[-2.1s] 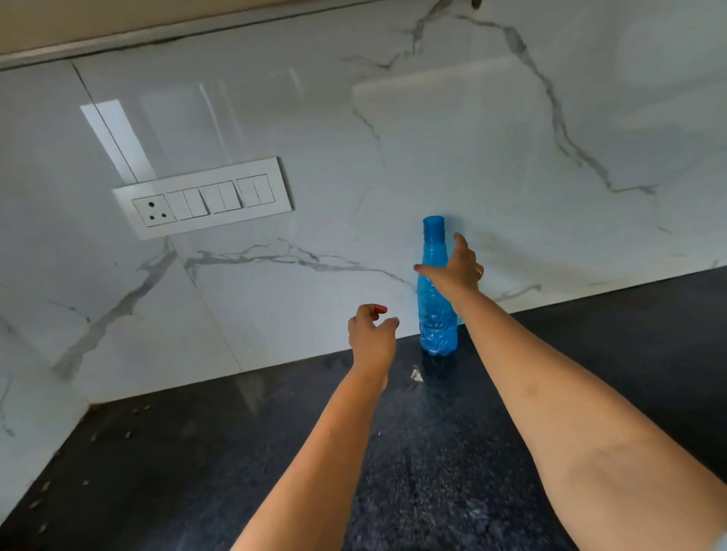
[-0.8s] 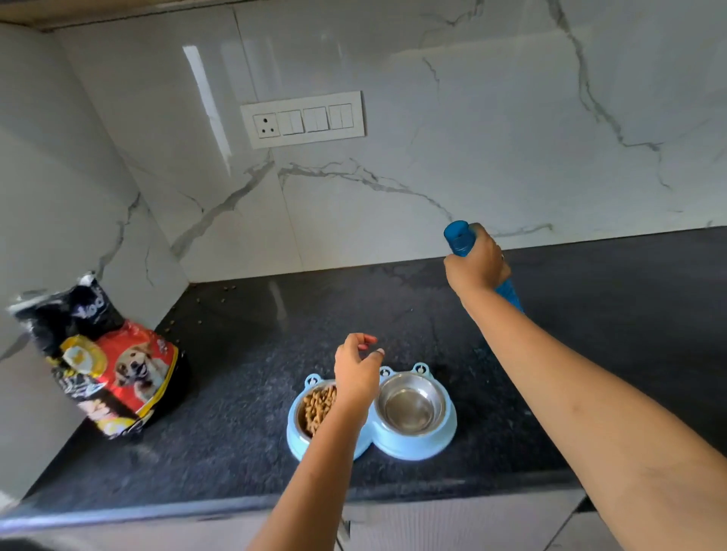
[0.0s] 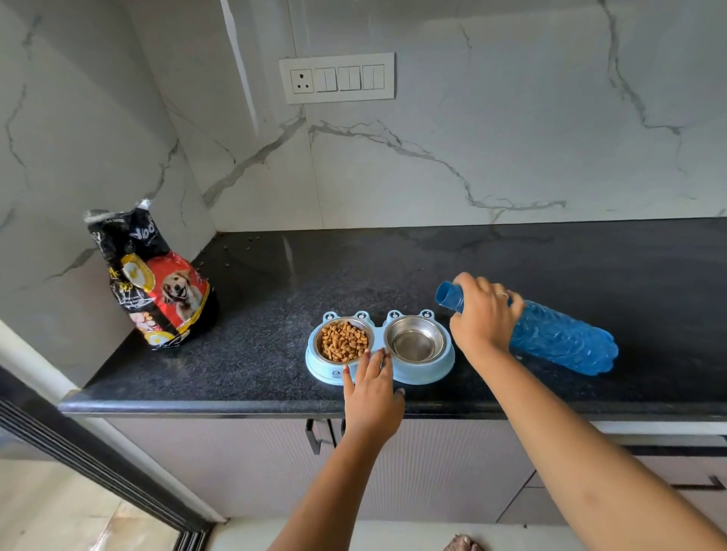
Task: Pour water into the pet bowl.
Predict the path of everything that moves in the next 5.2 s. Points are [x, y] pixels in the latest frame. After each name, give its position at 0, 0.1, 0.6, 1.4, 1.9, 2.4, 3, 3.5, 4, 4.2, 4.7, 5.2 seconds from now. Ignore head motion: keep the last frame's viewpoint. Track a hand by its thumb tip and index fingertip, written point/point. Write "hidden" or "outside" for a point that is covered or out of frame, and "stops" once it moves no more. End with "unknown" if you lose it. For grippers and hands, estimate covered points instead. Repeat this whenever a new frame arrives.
blue plastic water bottle: [536, 329] [541, 333] [540, 339] [541, 334] [537, 327] [536, 328] [535, 331] [532, 330] [514, 303] [490, 283] [474, 252] [485, 216]
left hand: [398, 381]/[385, 342] [403, 382]/[388, 343] [400, 376]/[391, 340] [387, 389]/[386, 341] [387, 390]/[387, 341] [386, 393]/[387, 341] [391, 391]/[388, 340] [394, 389]/[389, 339] [427, 373]/[420, 324] [466, 339]/[441, 290] [482, 280]/[457, 240] [499, 230]/[470, 210]
right hand: [465, 315]/[459, 291] [465, 321]/[457, 297] [461, 335]/[451, 322] [455, 336]/[448, 322] [450, 335]/[445, 317] [450, 335]/[444, 316] [451, 333]/[444, 317] [455, 324]/[446, 307] [451, 280]/[450, 248] [444, 262]/[454, 233] [444, 226]/[470, 180] [464, 260]/[493, 214]

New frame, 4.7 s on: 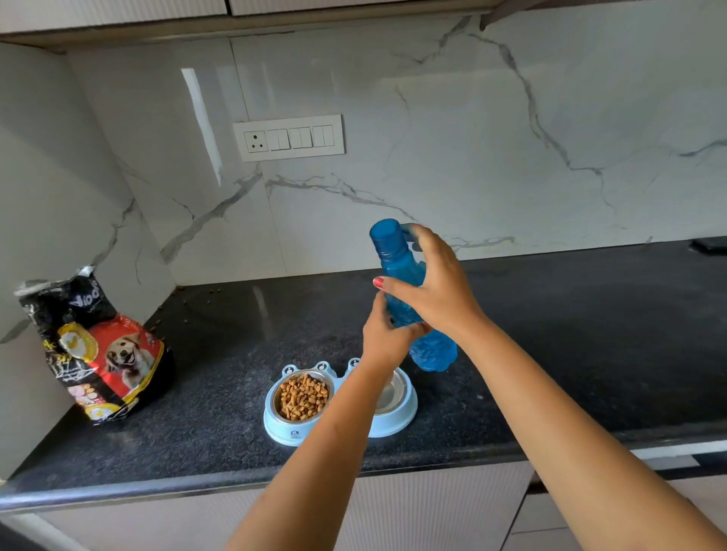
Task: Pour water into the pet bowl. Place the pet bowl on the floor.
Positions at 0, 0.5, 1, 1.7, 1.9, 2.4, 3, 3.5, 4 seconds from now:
blue plastic water bottle: [413, 300] [428, 261] [418, 229] stops
left hand: [429, 324]/[404, 286] [443, 273]/[417, 255] [423, 243]/[401, 226] [410, 246]/[397, 240] [410, 250]/[398, 246] [388, 281]/[377, 275] [326, 373]/[292, 355] [325, 427]/[276, 365] [325, 424]/[270, 363]
right hand: [383, 278]/[404, 233] [414, 304]/[438, 258] [408, 253]/[426, 235] [407, 249]/[426, 234] [408, 251]/[429, 232] [410, 262]/[437, 255] [391, 350]/[414, 340] [358, 430]/[401, 354] [351, 423]/[393, 351]

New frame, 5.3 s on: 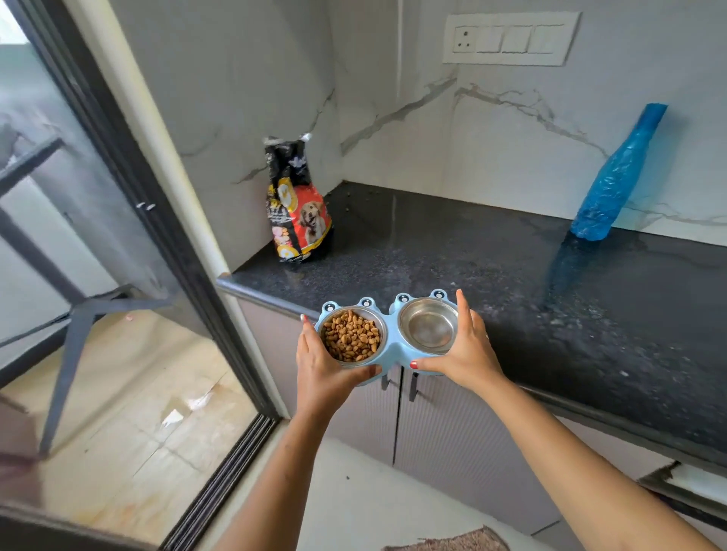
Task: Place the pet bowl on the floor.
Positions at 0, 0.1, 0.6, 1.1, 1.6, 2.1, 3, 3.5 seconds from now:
light blue double pet bowl: [391, 335] [380, 339] [298, 402] [243, 439] [209, 441] [199, 436] [228, 471] [244, 493]
left hand: [380, 362]/[300, 315] [369, 376]/[281, 331] [294, 464]/[163, 446] [239, 505]/[82, 525] [202, 489]/[52, 513] [190, 468]/[71, 488] [224, 488]/[150, 507] [246, 509]/[194, 520]
right hand: [411, 363]/[460, 286] [400, 372]/[445, 290] [328, 442]/[352, 332] [277, 472]/[277, 365] [237, 458]/[233, 369] [218, 442]/[215, 371] [240, 472]/[234, 426] [259, 492]/[251, 457]

